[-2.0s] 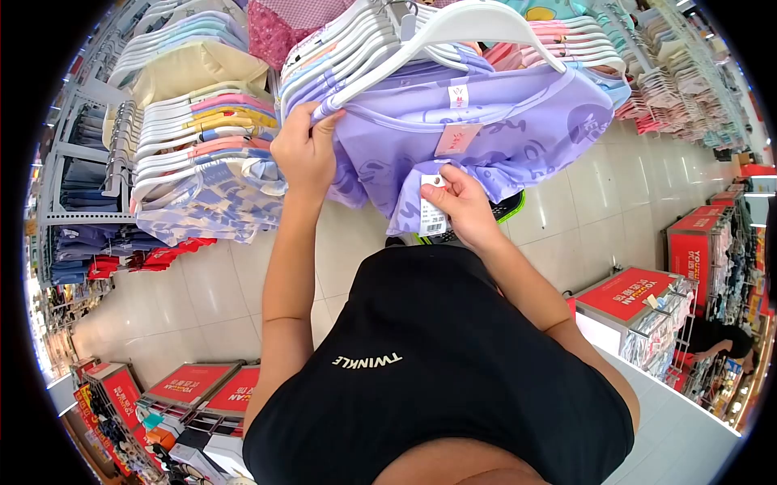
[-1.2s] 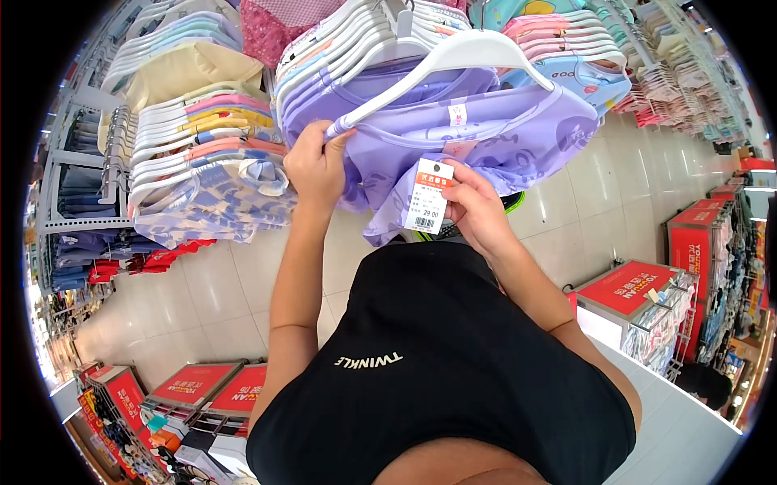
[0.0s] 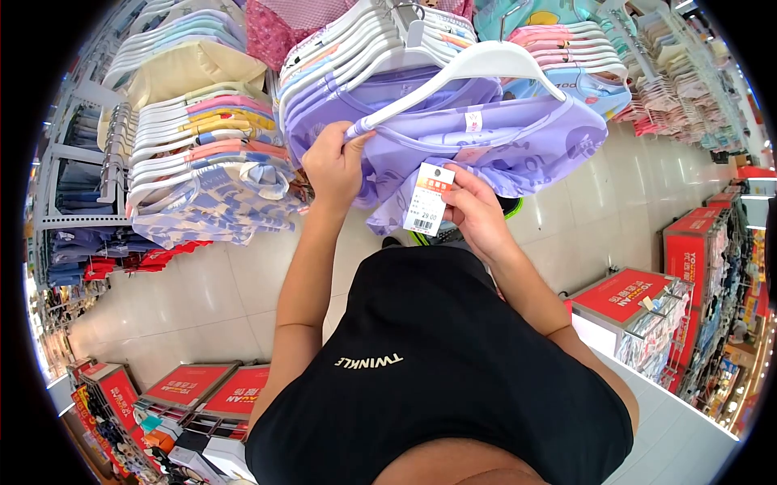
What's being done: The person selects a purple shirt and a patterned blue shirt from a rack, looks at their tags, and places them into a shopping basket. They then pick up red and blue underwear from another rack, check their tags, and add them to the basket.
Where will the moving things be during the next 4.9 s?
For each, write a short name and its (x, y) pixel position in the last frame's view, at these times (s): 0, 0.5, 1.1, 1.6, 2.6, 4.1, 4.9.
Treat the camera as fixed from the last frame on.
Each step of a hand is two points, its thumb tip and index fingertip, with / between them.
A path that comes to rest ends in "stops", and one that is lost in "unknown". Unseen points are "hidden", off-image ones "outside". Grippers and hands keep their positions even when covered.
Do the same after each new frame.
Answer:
purple shirt on a white hanger: (476, 143) (487, 142) (469, 137) (473, 142) (493, 162) (452, 198) (452, 198)
left hand: (369, 130)/(356, 131) (374, 127)/(361, 129) (363, 131)/(349, 133) (357, 131)/(343, 133) (429, 161)/(415, 157) (422, 266)/(421, 268) (385, 249)/(384, 250)
right hand: (447, 193)/(432, 172) (447, 189)/(435, 167) (480, 188)/(445, 181) (438, 209)/(444, 182) (559, 126)/(565, 113) (540, 228)/(539, 229) (526, 230)/(523, 229)

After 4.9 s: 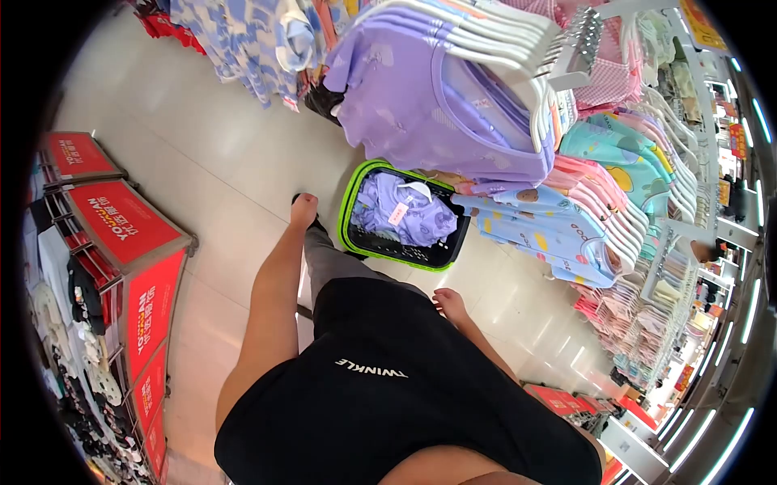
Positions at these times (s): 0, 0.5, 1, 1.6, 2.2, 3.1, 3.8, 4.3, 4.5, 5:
blue and white patterned shirt on a white hanger: (249, 46) (249, 46) (249, 46) (256, 30) (251, 28) (255, 81) (256, 84) (291, 62) (318, 27) outside
left hand: (314, 198)/(313, 199) (263, 158)/(266, 157) (144, 22)/(144, 17) unknown
right hand: (436, 296)/(434, 292) (422, 282)/(419, 280) (373, 130)/(375, 129) outside outside (153, 61)/outside (176, 91)/(170, 57) (290, 143)/(326, 142) (317, 97)/(363, 95) (275, 139)/(295, 128)

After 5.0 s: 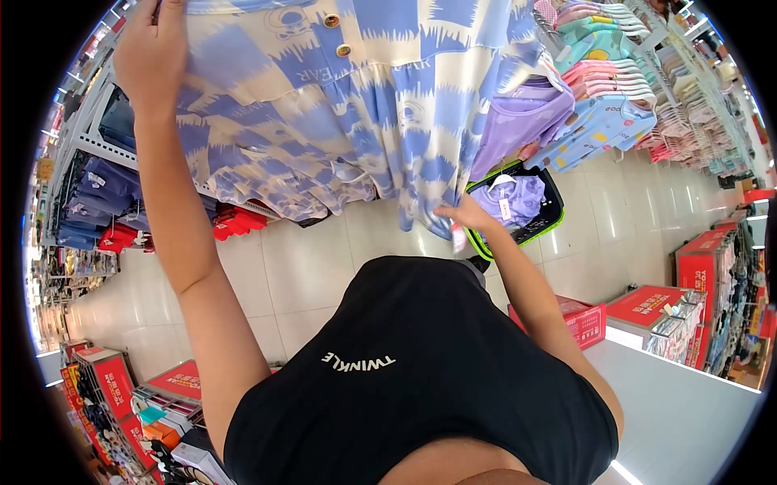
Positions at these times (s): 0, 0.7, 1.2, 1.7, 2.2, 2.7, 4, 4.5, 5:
blue and white patterned shirt on a white hanger: (364, 97) (351, 111) (386, 119) (405, 136) (408, 134) (404, 136) (421, 135) (421, 135) (426, 144)
left hand: outside/(172, 2) (211, 3)/(197, 11) (279, 2)/(262, 16) (339, 51)/(324, 48) stops
right hand: (437, 206)/(438, 193) (446, 192)/(437, 178) (455, 185)/(435, 151) (442, 180)/(431, 165) (453, 181)/(433, 164) (441, 188)/(425, 171) (459, 176)/(420, 166) (464, 182)/(421, 170) (454, 210)/(420, 182)

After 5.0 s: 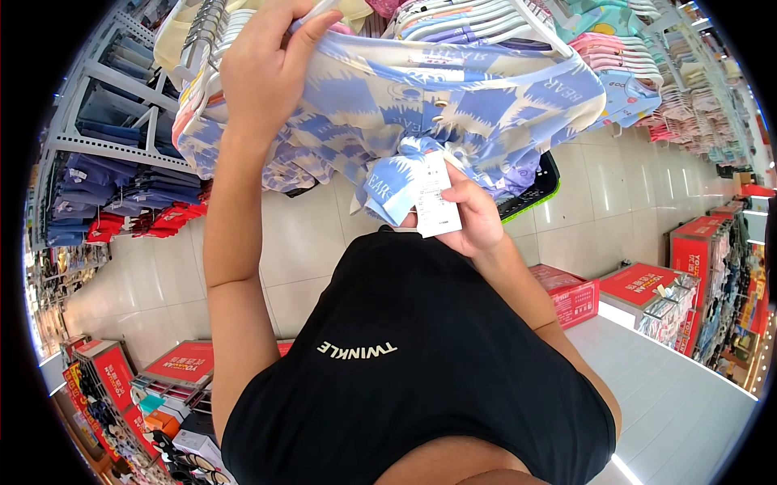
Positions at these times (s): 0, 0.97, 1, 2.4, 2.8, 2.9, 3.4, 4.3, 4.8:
blue and white patterned shirt on a white hanger: (419, 112) (423, 133) (423, 133) (420, 135) (419, 130) (417, 122) (385, 81) (328, 94) (427, 87)
left hand: (332, 13)/(318, 8) (330, 33)/(318, 25) (331, 34)/(318, 25) (339, 48)/(324, 40) (331, 44)/(316, 36) (321, 34)/(307, 27) outside (108, 52)/(108, 63) (208, 30)/(199, 38)
right hand: (450, 186)/(411, 153) (453, 240)/(401, 181) (452, 242)/(401, 182) (434, 195)/(410, 194) (431, 192)/(416, 183) (437, 189)/(437, 165) (471, 156)/(500, 122) (476, 168)/(477, 167) (467, 206)/(474, 193)

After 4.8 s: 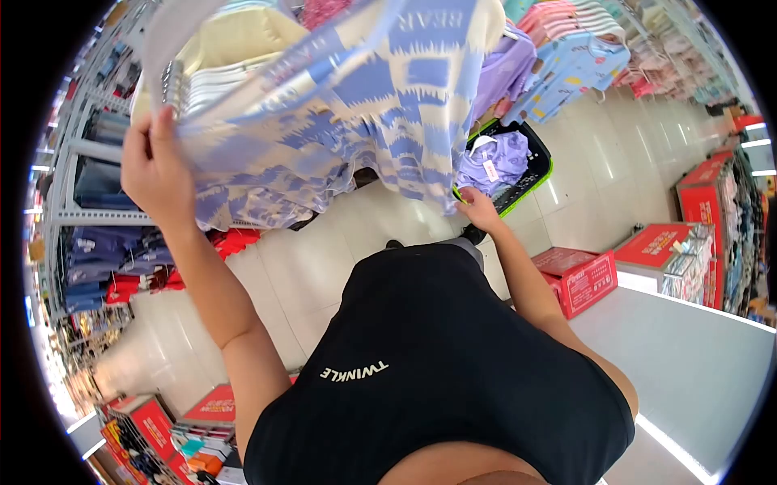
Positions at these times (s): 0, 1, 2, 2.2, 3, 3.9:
blue and white patterned shirt on a white hanger: (376, 103) (527, 146) (504, 128) (502, 126) (512, 154) (488, 173)
left hand: (165, 110)/(161, 116) (534, 101)/(522, 102) (539, 113)/(529, 116) (549, 118)/(540, 121) (549, 133)/(540, 135) (464, 236)/(459, 238)
right hand: (457, 206)/(461, 192) (538, 223)/(538, 218) (571, 215)/(568, 212) (563, 202)/(560, 200) (566, 229)/(563, 231) (574, 237)/(573, 240)

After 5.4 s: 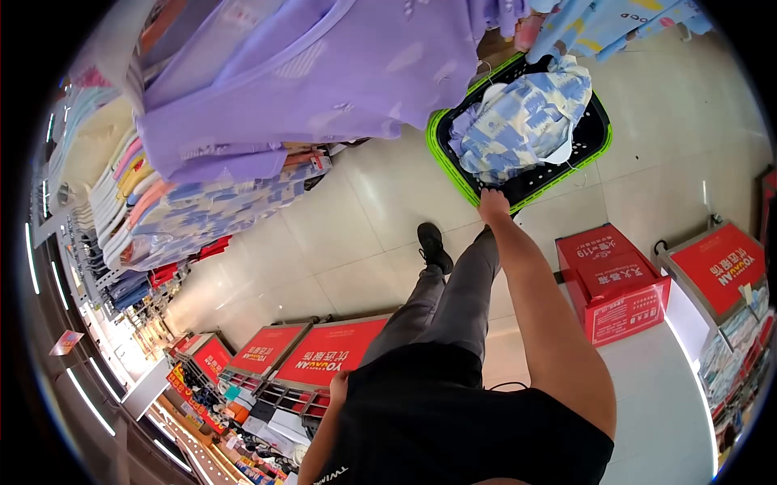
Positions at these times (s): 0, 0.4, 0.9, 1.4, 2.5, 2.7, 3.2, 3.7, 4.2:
black and green shopping basket: (520, 131) (465, 168) (390, 284) (453, 339) (435, 235) (402, 252) (308, 342) (258, 367) (250, 372)
left hand: (350, 372)/(351, 372) (350, 368)/(353, 367) (378, 356)/(383, 353) (413, 346)/(416, 341) (404, 364)/(408, 361) (389, 364)/(393, 360) (372, 354)/(377, 352) (304, 338)/(315, 330) (281, 343)/(297, 341)
right hand: (481, 205)/(486, 196) (448, 224)/(459, 220) (453, 257)/(466, 260) (506, 270)/(520, 279) (442, 239)/(460, 236) (434, 242)/(452, 245) (355, 304)/(365, 308) (301, 344)/(311, 352) (299, 376)/(305, 373)

